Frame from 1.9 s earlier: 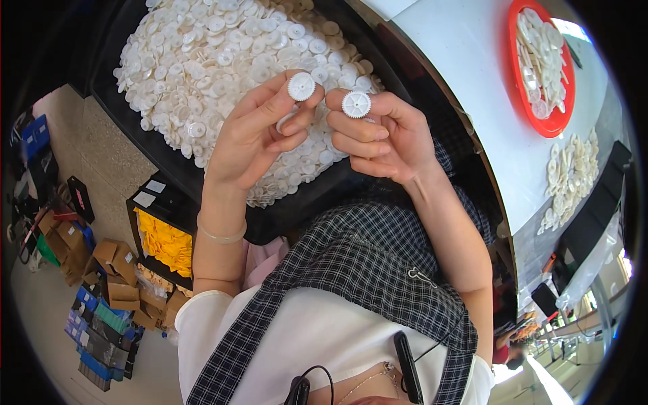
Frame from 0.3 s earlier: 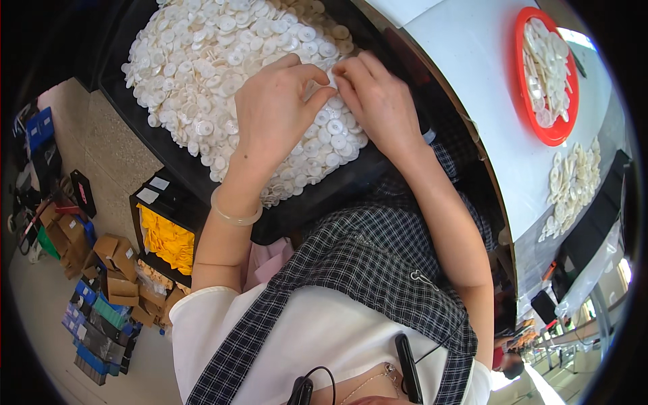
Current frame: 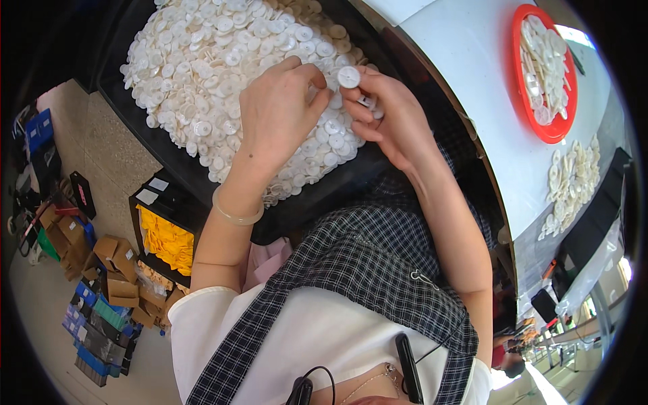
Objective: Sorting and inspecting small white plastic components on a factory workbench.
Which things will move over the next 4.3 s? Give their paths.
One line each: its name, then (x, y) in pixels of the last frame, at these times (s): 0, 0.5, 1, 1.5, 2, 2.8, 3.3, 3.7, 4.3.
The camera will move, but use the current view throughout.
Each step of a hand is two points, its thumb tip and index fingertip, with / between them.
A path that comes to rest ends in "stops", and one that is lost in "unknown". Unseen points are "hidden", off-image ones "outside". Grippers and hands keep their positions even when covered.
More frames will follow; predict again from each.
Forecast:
small white plastic gear: hidden (272, 96) (300, 123) (299, 139) (220, 91) hidden hidden hidden hidden
small white plastic gear: (369, 103) (378, 122) (382, 124) (389, 121) hidden hidden hidden hidden hidden
small white plastic gear: (348, 77) (366, 97) (371, 101) (375, 113) hidden hidden hidden hidden hidden
small white plastic gear: hidden (322, 85) (319, 94) (307, 103) (221, 68) hidden hidden hidden hidden
left hand: (322, 93)/(316, 90) (313, 86)/(312, 86) (303, 89)/(317, 109) (291, 91)/(317, 115) (190, 70)/(221, 61) (303, 11)/(291, 8) (300, 15)/(288, 12) (309, 24)/(294, 23) (327, 30)/(320, 25)
right hand: (358, 78)/(348, 87) (374, 90)/(356, 108) (379, 91)/(369, 111) (390, 90)/(367, 106) (352, 74)/(355, 63) (332, 50)/(331, 43) (331, 50)/(332, 42) (362, 64)/(365, 57) (389, 132)/(370, 132)

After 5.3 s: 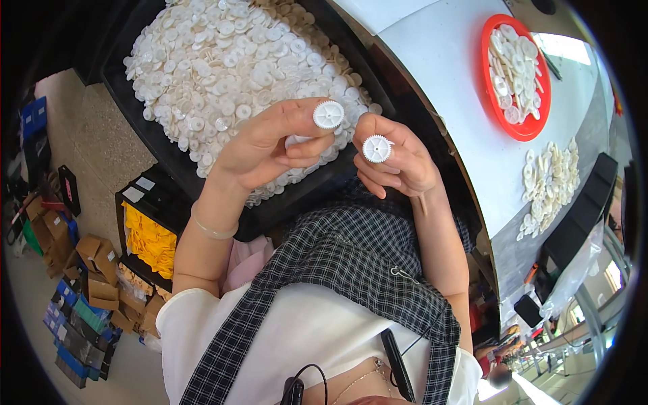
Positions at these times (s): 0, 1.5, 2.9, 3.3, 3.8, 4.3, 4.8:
small white plastic gear: (377, 149) (376, 220) hidden hidden hidden hidden hidden
small white plastic gear: (328, 114) (289, 129) hidden hidden hidden hidden hidden
small white plastic gear: hidden hidden (341, 71) (340, 87) (337, 84) hidden hidden
handful of white plastic gears: (299, 140) (284, 144) (304, 103) (317, 122) (317, 120) (270, 99) (258, 107)
handful of white plastic gears: hidden (388, 202) (400, 137) (398, 136) (400, 137) hidden hidden
left hand: (317, 112)/(333, 125) (285, 110)/(298, 129) (336, 65)/(336, 81) (324, 83)/(343, 97) (323, 84)/(342, 91) (257, 55)/(269, 80) (287, 103)/(288, 94)
right hand: (379, 143)/(364, 150) (381, 209)/(364, 208) (371, 121)/(364, 128) (372, 121)/(364, 128) (373, 119)/(365, 127) (384, 107)/(368, 114) (324, 118)/(337, 103)

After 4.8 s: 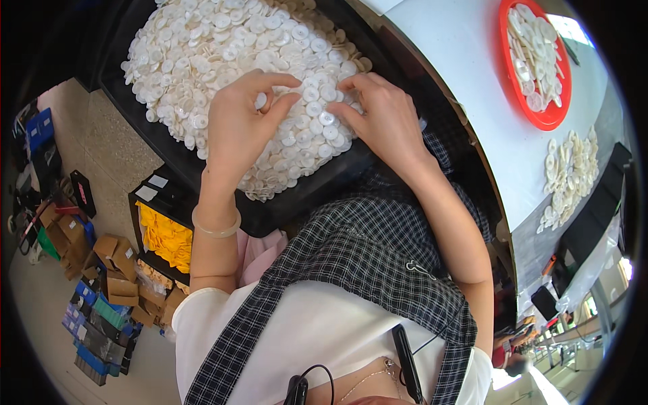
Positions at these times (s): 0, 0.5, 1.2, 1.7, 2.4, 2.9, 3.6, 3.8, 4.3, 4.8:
small white plastic gear: hidden hidden (293, 72) (303, 81) hidden hidden hidden hidden hidden hidden
small white plastic gear: hidden hidden hidden hidden hidden hidden (305, 87) (309, 92) (312, 97) (218, 107)
small white plastic gear: hidden hidden hidden hidden hidden hidden (353, 94) (356, 95) (379, 125) hidden
handful of white plastic gears: (261, 100) (266, 109) (275, 123) (292, 121) (237, 118) (242, 114) (249, 108) (252, 114) (254, 118) (221, 132)
handful of white plastic gears: hidden hidden (381, 98) (384, 108) hidden hidden (371, 126) (371, 127) (385, 143) (353, 79)
left hand: (292, 94)/(292, 84) (306, 98)/(304, 92) (280, 79)/(289, 83) (285, 80)/(308, 86) (216, 67)/(220, 107) (296, 94)/(283, 78) (302, 104)/(291, 82) (302, 110)/(292, 86) (303, 116)/(293, 92) (210, 117)/(232, 88)
right hand: (335, 107)/(347, 90) (331, 104)/(342, 86) (348, 102)/(354, 79) (341, 110)/(344, 78) (367, 97)/(353, 103) (315, 108)/(326, 99) (358, 85)/(352, 109) (359, 87)/(357, 109) (380, 100)/(370, 125) (327, 70)/(333, 52)

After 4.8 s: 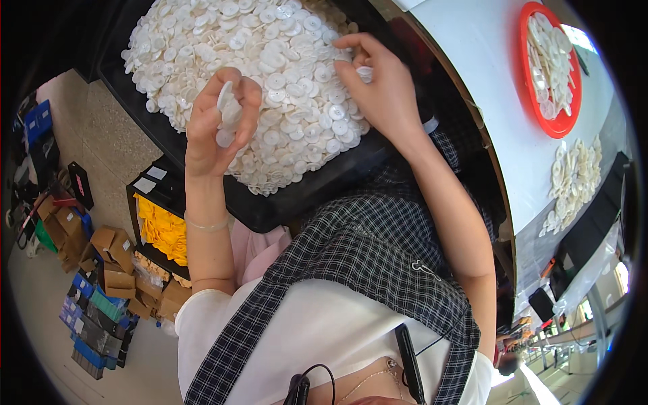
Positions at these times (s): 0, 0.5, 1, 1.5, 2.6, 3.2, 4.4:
small white plastic gear: hidden hidden hidden hidden (311, 92) (309, 96) (321, 106)
handful of white plastic gears: (228, 124) (232, 105) (235, 89) (239, 74) (272, 97) (272, 99) (279, 123)
handful of white plastic gears: (364, 74) (354, 66) (359, 73) hidden (365, 113) (379, 101) (362, 126)
left hand: (217, 107)/(241, 77) (288, 78)/(286, 66) (293, 63)/(289, 54) (230, 49)/(246, 49) (317, 113)/(314, 78) (322, 121)/(312, 81) (306, 125)/(303, 98)
right hand: (339, 63)/(345, 46) (331, 59)/(336, 46) (334, 67)/(339, 51) (327, 80)/(329, 70) (359, 80)/(329, 98) (384, 54)/(340, 83) (330, 94)/(330, 106)

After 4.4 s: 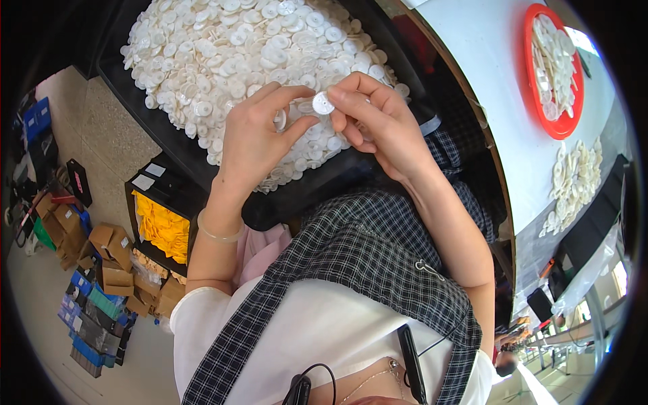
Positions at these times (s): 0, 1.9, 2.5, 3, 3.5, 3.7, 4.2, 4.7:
small white plastic gear: (323, 103) (301, 85) hidden hidden hidden hidden hidden hidden
small white plastic gear: hidden hidden hidden (379, 85) (384, 87) (381, 99) hidden hidden
handful of white plastic gears: (280, 119) (262, 115) hidden hidden hidden (291, 125) (285, 107) (272, 118)
handful of white plastic gears: (364, 124) (391, 122) (393, 121) (395, 121) (395, 122) (390, 124) (384, 105) (375, 116)
left hand: (307, 122)/(305, 95) (297, 106)/(319, 80) (298, 101)/(297, 99) (322, 129)/(325, 116) (325, 113)/(320, 109) (303, 92)/(311, 103) (311, 101)/(310, 96) (335, 124)/(318, 91)
right hand: (333, 91)/(332, 103) (366, 88)/(352, 104) (343, 112)/(347, 102) (382, 76)/(374, 99) (385, 78)/(384, 102) (382, 87)/(376, 105) (337, 107)/(337, 100) (340, 102)/(326, 108)

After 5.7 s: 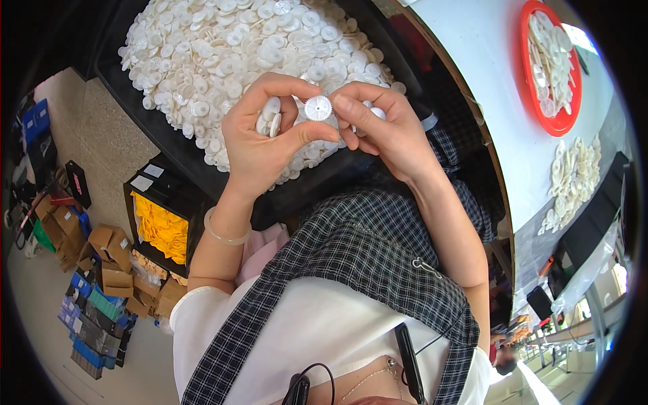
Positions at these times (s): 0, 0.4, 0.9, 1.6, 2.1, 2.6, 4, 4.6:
handful of white plastic gears: (371, 115) (369, 115) (223, 44) hidden hidden hidden hidden hidden
left hand: (336, 130)/(313, 96) (336, 132)/(311, 100) (168, 70)/(157, 64) (346, 113)/(354, 106) (372, 108)/(373, 88) (368, 103)/(368, 87) (385, 155)/(394, 126) (389, 166)/(400, 138)
right hand: (337, 101)/(327, 114) (336, 101)/(327, 115) outside (424, 136)/(424, 125) (413, 107)/(413, 90) (410, 91)/(415, 73) (419, 167)/(419, 131) (416, 170)/(418, 134)

